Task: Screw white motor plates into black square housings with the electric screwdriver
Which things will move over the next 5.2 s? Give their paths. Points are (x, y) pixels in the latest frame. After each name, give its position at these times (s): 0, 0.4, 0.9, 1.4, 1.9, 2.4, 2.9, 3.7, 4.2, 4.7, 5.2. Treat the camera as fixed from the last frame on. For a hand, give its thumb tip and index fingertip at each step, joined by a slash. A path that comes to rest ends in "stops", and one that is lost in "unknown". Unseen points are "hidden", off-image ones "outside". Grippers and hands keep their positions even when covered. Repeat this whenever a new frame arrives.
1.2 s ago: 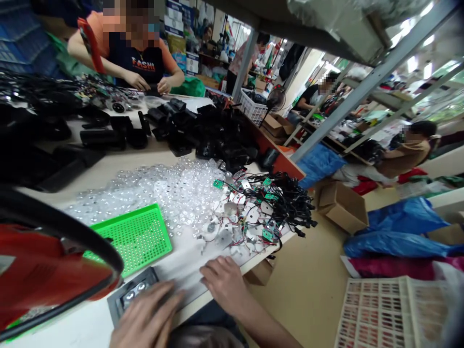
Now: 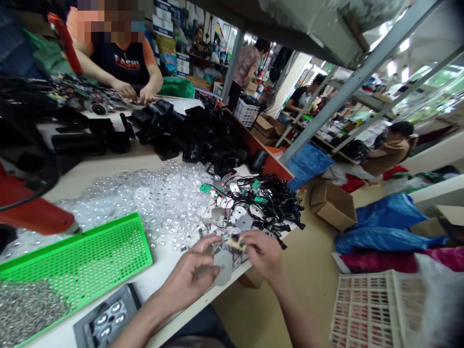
white plate with wired circuit board: (223, 266) (164, 263) (200, 264) (200, 254) (139, 264) (150, 256) (128, 266) (84, 297) (113, 345) outside (193, 267)
left hand: (218, 265)/(218, 276) (169, 261)/(173, 259) (196, 260)/(196, 271) (195, 253)/(197, 268) (139, 259)/(147, 262) (144, 259)/(152, 258) (126, 268)/(130, 266) (85, 291)/(91, 285) outside/(122, 327) outside/(208, 345) (207, 264)/(212, 249)
right hand: (248, 243)/(240, 247) (235, 249)/(227, 245) (286, 196)/(280, 195) (259, 190)/(257, 192) (277, 247)/(284, 257) (274, 256)/(268, 261) (293, 178)/(285, 175) (233, 233)/(238, 236) (232, 240)/(230, 242) (216, 244)/(216, 231) (231, 236)/(232, 230)

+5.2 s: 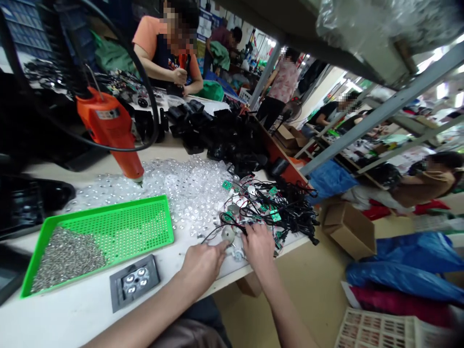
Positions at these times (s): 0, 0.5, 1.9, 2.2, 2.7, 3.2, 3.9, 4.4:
white plate with wired circuit board: (207, 253) (204, 239) (199, 247) (175, 253) (166, 263) (154, 278) (130, 319) outside
left hand: (221, 253)/(226, 241) (232, 235)/(215, 227) (208, 233)/(209, 228) (178, 243)/(181, 235) (175, 260)/(175, 244) (155, 280)/(159, 255) (126, 329)/(147, 295) outside/(117, 324)
right hand: (245, 233)/(246, 228) (247, 221)/(243, 220) (275, 201)/(275, 196) (269, 191)/(268, 186) (159, 313)/(167, 285) (204, 284)/(189, 271) (153, 336)/(128, 337) outside

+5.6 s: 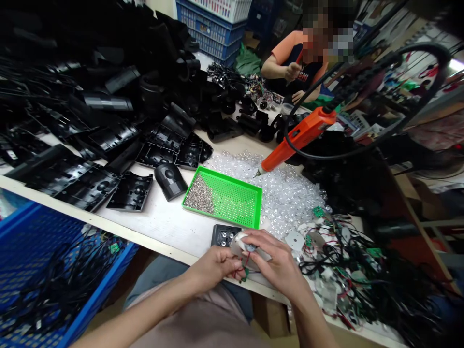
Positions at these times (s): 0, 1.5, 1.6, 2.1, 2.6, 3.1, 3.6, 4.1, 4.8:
orange electric screwdriver: (299, 138) (299, 138) (299, 138) (299, 138) (299, 138) (299, 138) (299, 138) (299, 138) (297, 171)
white plate with wired circuit board: (241, 245) (229, 245) (229, 242) (224, 241) (224, 238) (223, 237) (229, 237) stops
left hand: (248, 264)/(245, 275) (239, 261)/(238, 277) (239, 256)/(239, 271) (238, 257)/(239, 271) (224, 245)/(225, 223) (220, 240)/(224, 223) (226, 241)/(232, 223) (230, 240)/(232, 228) (230, 244)/(226, 232)
right hand: (253, 250)/(240, 241) (239, 257)/(227, 234) (238, 253)/(227, 230) (236, 247)/(222, 229) (232, 247)/(224, 229) (230, 241)/(220, 229) (251, 255)/(247, 252) (278, 196)/(321, 174) (249, 194)/(282, 168)

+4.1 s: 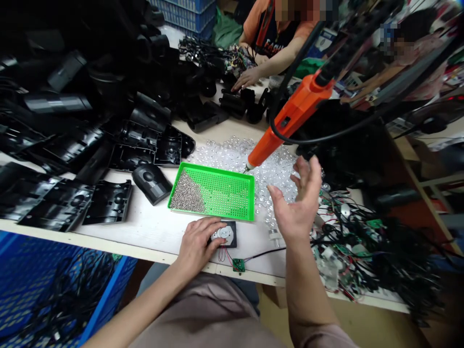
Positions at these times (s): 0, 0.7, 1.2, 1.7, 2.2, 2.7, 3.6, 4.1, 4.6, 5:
orange electric screwdriver: (294, 114) (282, 167) (330, 188) (332, 189) (337, 202) (297, 190) (305, 189) (271, 212) (278, 230) (270, 186)
right hand: (266, 187)/(311, 157) (228, 194)/(261, 159) (266, 192)/(322, 156) (275, 198)/(290, 169) (285, 205)/(285, 180) (272, 201)/(263, 174) (278, 203)/(265, 174) (248, 227)/(241, 204) (252, 221)/(245, 203) (248, 193)/(246, 183)

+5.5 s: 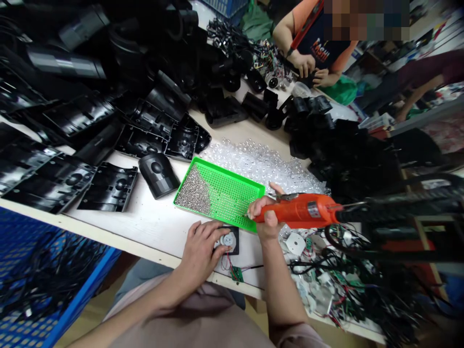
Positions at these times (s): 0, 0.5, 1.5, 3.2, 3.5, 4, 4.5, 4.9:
orange electric screwdriver: (299, 211) (318, 253) (304, 214) (321, 290) (307, 216) (291, 211) (306, 255) (298, 264)
right hand: (273, 211)/(271, 194) (282, 259)/(273, 213) (273, 216)/(271, 197) (264, 271)/(248, 237) (274, 214)/(273, 194) (256, 208)/(257, 196) (263, 274)/(248, 219) (249, 279)/(239, 227)

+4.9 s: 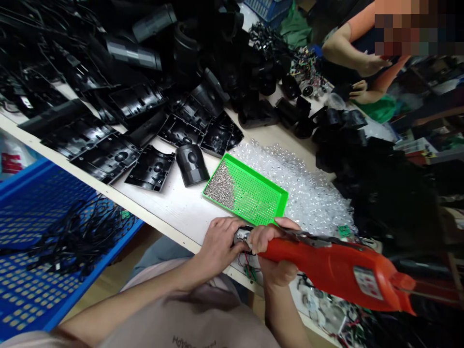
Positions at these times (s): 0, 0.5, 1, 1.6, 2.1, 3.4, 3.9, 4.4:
orange electric screwdriver: (335, 270) (326, 273) (327, 274) (395, 151) stops
white plate with wired circuit board: (243, 237) (243, 237) (242, 236) (259, 236) (250, 252) (62, 210) hidden hidden
black square housing: (243, 238) (243, 238) (242, 237) (239, 237) (253, 246) stops
clear four-lens insert: hidden hidden hidden (257, 239) (245, 251) (59, 212) hidden hidden
left hand: (242, 239)/(248, 227) (240, 240)/(247, 227) (240, 240)/(246, 227) (236, 245)/(244, 223) (265, 249)/(262, 244) (58, 214)/(46, 221) unknown
right hand: (293, 271)/(280, 223) (266, 257)/(263, 246) (270, 260)/(256, 245) (264, 236)/(260, 233) (332, 276)/(322, 258) (160, 294)/(145, 279) (284, 178)/(278, 172) (274, 164)/(267, 158)

